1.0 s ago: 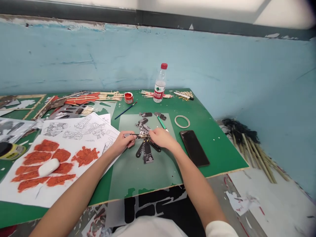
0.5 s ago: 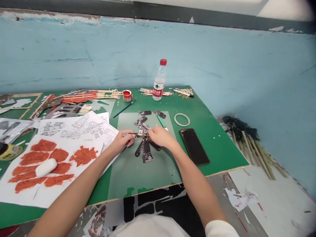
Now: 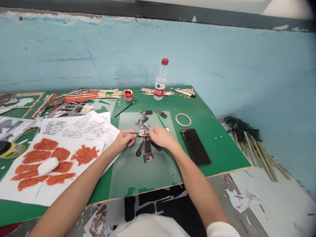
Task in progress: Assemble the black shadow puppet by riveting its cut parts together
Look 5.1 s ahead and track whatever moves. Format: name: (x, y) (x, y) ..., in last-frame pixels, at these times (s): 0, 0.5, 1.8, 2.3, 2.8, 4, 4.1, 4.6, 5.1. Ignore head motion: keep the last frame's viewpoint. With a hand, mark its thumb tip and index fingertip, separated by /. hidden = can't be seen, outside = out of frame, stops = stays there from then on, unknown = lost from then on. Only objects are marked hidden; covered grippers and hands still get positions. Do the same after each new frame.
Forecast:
metal punch pliers: (146, 134) (147, 135) (150, 139) (149, 139) (149, 139) (149, 138) (148, 138) (144, 133) (137, 131)
black puppet limb piece: (133, 134) (132, 135) (134, 138) (134, 138) (134, 138) (133, 137) (133, 137) (128, 131) (122, 130)
left hand: (137, 135)/(131, 142) (138, 135)/(138, 143) (139, 136)/(139, 147) (139, 136)/(140, 146) (139, 137)/(139, 147) (140, 136)/(139, 146) (140, 136)/(139, 146) (145, 147)/(141, 126) (132, 136)/(135, 118)
right hand: (151, 131)/(154, 141) (152, 130)/(154, 142) (152, 130)/(157, 141) (152, 130)/(158, 141) (152, 130)/(158, 141) (152, 130)/(159, 140) (152, 130)/(159, 141) (147, 126)/(147, 136) (143, 126)/(141, 137)

